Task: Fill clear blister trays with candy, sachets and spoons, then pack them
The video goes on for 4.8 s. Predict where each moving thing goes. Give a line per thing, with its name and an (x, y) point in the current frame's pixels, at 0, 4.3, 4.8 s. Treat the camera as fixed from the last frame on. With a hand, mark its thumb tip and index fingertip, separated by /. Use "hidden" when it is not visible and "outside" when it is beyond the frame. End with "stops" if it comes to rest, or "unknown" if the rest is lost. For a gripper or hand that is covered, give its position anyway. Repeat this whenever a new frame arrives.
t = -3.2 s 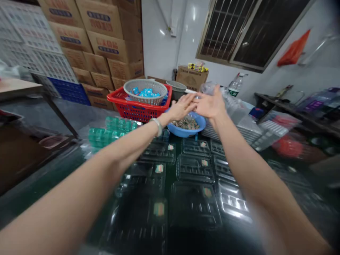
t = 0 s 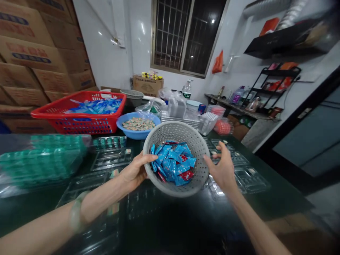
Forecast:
blue sachet: hidden (234, 148) (211, 135)
right hand: (203, 157)/(210, 146) (243, 148)/(240, 149) (212, 134)/(213, 133)

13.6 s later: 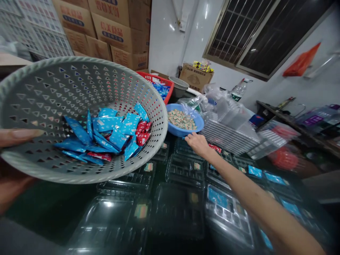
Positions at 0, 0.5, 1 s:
blue sachet: hidden (195, 152) (184, 168)
right hand: (190, 142)/(187, 143) (197, 147)/(197, 148) (195, 148)/(192, 143)

